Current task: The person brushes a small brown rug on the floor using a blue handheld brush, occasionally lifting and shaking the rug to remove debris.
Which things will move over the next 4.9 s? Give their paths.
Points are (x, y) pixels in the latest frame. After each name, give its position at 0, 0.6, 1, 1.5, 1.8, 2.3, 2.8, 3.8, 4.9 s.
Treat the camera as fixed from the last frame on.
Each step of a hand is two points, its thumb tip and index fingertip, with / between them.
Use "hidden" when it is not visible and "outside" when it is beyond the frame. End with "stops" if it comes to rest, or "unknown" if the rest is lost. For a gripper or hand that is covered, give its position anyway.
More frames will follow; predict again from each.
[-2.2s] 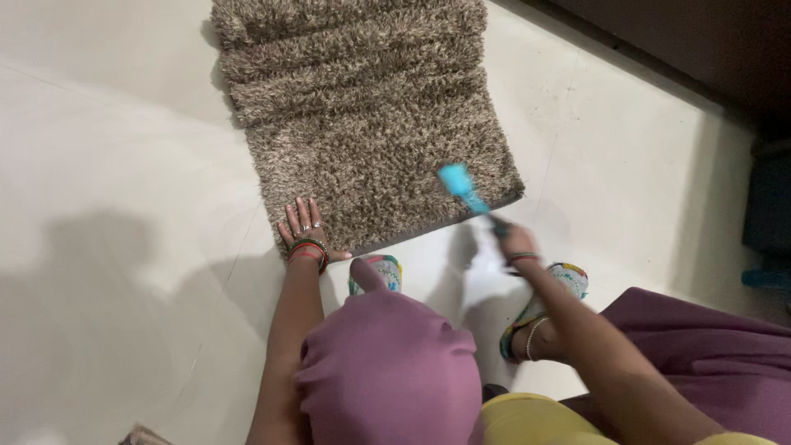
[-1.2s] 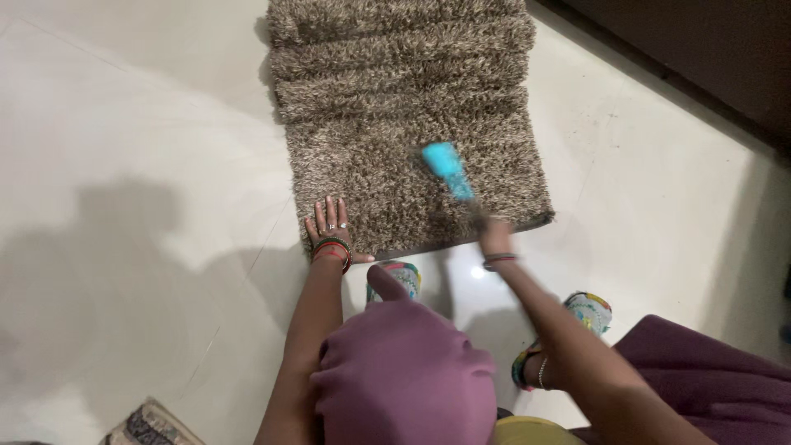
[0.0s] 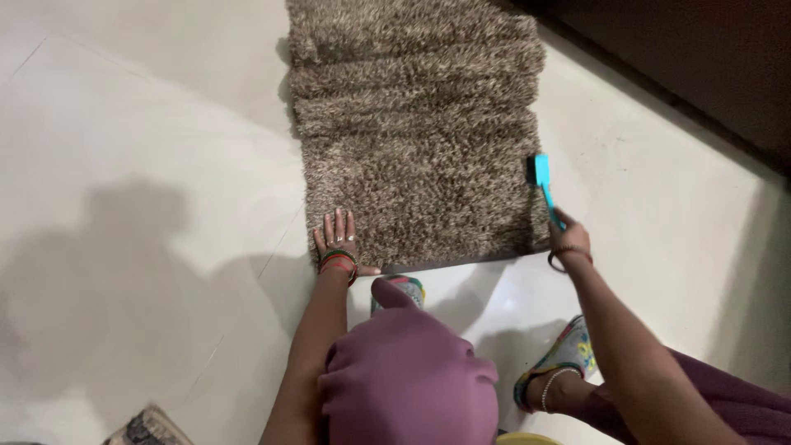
blue handheld brush: (549, 200) (534, 247) (576, 247) (540, 209) (561, 228) (549, 229) (660, 189) (480, 9) (456, 215)
small brown shaggy rug: (420, 126) (423, 132) (443, 127) (460, 170) (473, 188) (473, 210) (464, 231) (399, 65) (384, 144)
left hand: (377, 276)/(348, 212) (388, 261)/(385, 247) (387, 204)/(382, 196) (504, 251)/(500, 218) (515, 208)/(495, 194) (498, 275)/(508, 184) (364, 321)/(345, 264) (325, 131)/(310, 89) (310, 285)/(277, 243)
right hand: (545, 222)/(552, 207) (534, 274)/(539, 257) (560, 268)/(559, 277) (517, 253)/(525, 253) (515, 276)/(535, 282) (518, 264)/(532, 270) (602, 315)/(618, 287) (480, 59)/(486, 61) (472, 239)/(476, 231)

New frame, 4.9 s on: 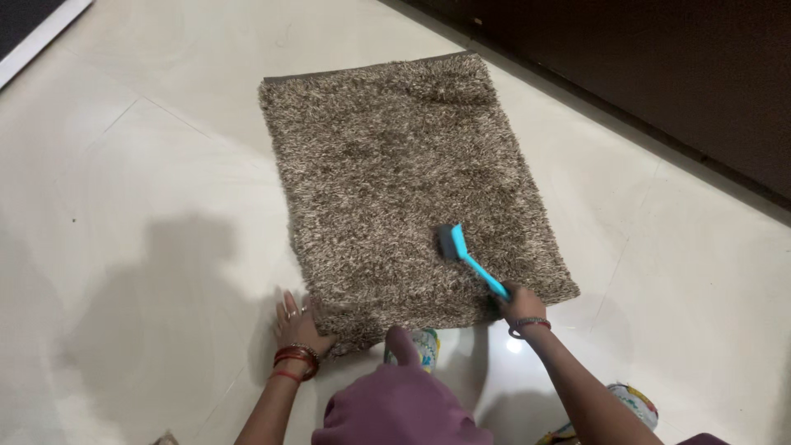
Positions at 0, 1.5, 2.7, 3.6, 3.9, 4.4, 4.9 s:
blue handheld brush: (480, 271) (503, 152) (455, 83) (385, 230) (477, 38) (447, 268) (508, 268)
small brown shaggy rug: (408, 200) (412, 188) (405, 194) (410, 189) (419, 185) (410, 183) (410, 183)
left hand: (333, 340)/(303, 297) (401, 298)/(379, 242) (399, 300)/(376, 247) (397, 300)/(375, 247) (401, 303)/(379, 250) (400, 298)/(380, 245) (391, 300)/(361, 272)
right hand: (496, 296)/(501, 287) (520, 170)/(514, 159) (443, 107)/(447, 112) (408, 233)/(401, 231) (485, 74)/(493, 64) (455, 285)/(454, 269) (518, 294)/(515, 280)

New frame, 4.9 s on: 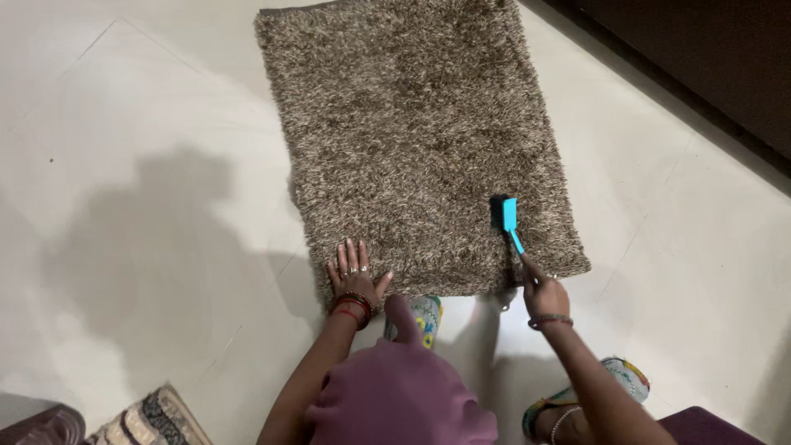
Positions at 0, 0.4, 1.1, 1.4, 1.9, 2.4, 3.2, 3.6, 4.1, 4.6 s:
blue handheld brush: (518, 246) (506, 168) (499, 188) (400, 256) (548, 234) (440, 246) (501, 205) (455, 219) (600, 195) (602, 214)
small brown shaggy rug: (418, 146) (412, 113) (412, 126) (417, 133) stops
left hand: (390, 273)/(358, 241) (374, 229)/(341, 192) (350, 253)/(317, 244) (361, 263)/(322, 227) (381, 277)/(347, 246) (384, 279)/(350, 246) (385, 279)/(355, 247) stops
right hand: (527, 275)/(524, 259) (512, 188)/(512, 177) (493, 214)/(504, 194) (422, 292)/(418, 271) (563, 263)/(558, 247) (472, 277)/(472, 273) (529, 229)/(529, 229) (478, 255)/(473, 250) (598, 216)/(601, 204) (606, 235)/(616, 239)

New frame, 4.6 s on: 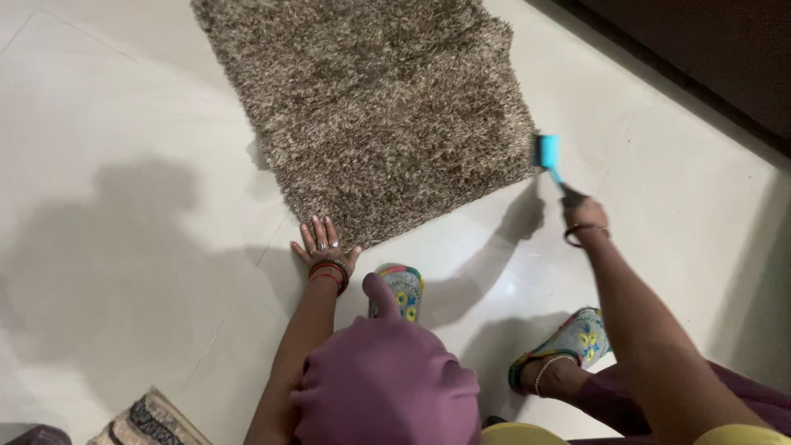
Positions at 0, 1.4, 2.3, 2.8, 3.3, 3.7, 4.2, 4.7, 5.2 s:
blue handheld brush: (557, 179) (582, 167) (467, 196) (524, 177) (364, 206) (491, 147) (533, 156) (486, 187) (331, 209)
small brown shaggy rug: (370, 89) (370, 89) (376, 134) (365, 124) stops
left hand: (359, 249)/(326, 218) (355, 229)/(343, 202) (340, 246)/(321, 207) (351, 257)/(323, 226) (351, 258)/(327, 227) (349, 258)/(325, 226) (353, 255)/(330, 225) (353, 254)/(329, 223) (351, 253)/(327, 219)
right hand: (561, 199)/(570, 202) (576, 185)/(582, 173) (474, 233)/(478, 209) (536, 204)/(533, 193) (404, 229)/(408, 227) (497, 178)/(491, 189) (540, 185)/(538, 168) (504, 214)/(505, 209) (378, 221)/(365, 213)

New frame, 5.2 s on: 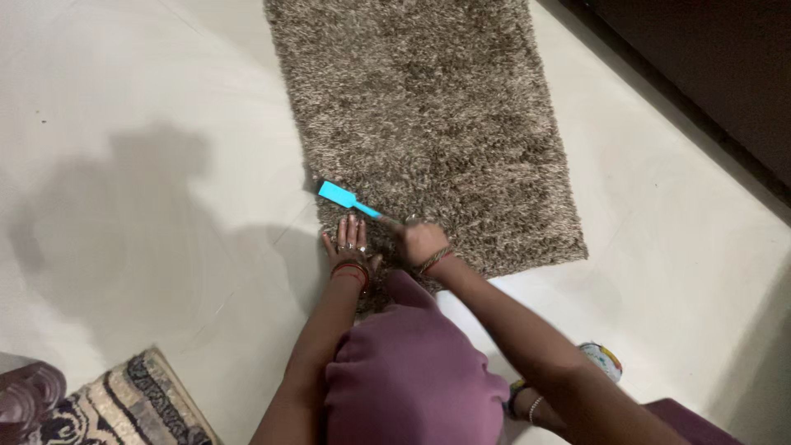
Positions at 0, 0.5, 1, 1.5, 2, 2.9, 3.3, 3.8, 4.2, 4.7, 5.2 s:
blue handheld brush: (368, 211) (545, 164) (576, 181) (411, 199) (534, 191) (491, 196) (365, 197) (561, 174) (429, 155) (378, 189) (542, 157)
small brown shaggy rug: (420, 131) (420, 131) (420, 131) (420, 131) (420, 131) (417, 136) (414, 153) stops
left hand: (380, 257)/(360, 220) (379, 255)/(361, 221) (381, 257)/(362, 222) (375, 257)/(357, 221) (379, 251)/(361, 216) (391, 285)/(382, 282) (358, 217)/(315, 173) (366, 228)/(326, 181) stops
right hand: (413, 230)/(400, 220) (546, 189)/(550, 206) (584, 202)/(584, 197) (439, 220)/(447, 222) (533, 218)/(540, 205) (493, 224)/(500, 204) (384, 221)/(375, 205) (560, 192)/(562, 194) (460, 181)/(458, 184) (403, 220)/(398, 214) (538, 179)/(546, 167)

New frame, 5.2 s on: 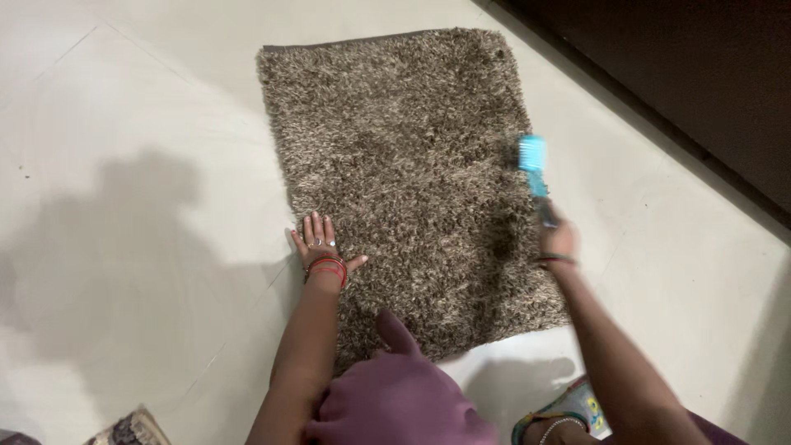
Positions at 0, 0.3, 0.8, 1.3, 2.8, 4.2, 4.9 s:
blue handheld brush: (539, 187) (359, 201) (456, 142) (555, 142) (558, 150) (545, 100) (474, 54)
right hand: (537, 208)/(543, 195) (392, 225)/(380, 210) (470, 170)/(472, 183) (541, 150)/(549, 152) (553, 171)/(558, 158) (542, 119)/(542, 107) (477, 81)/(478, 88)

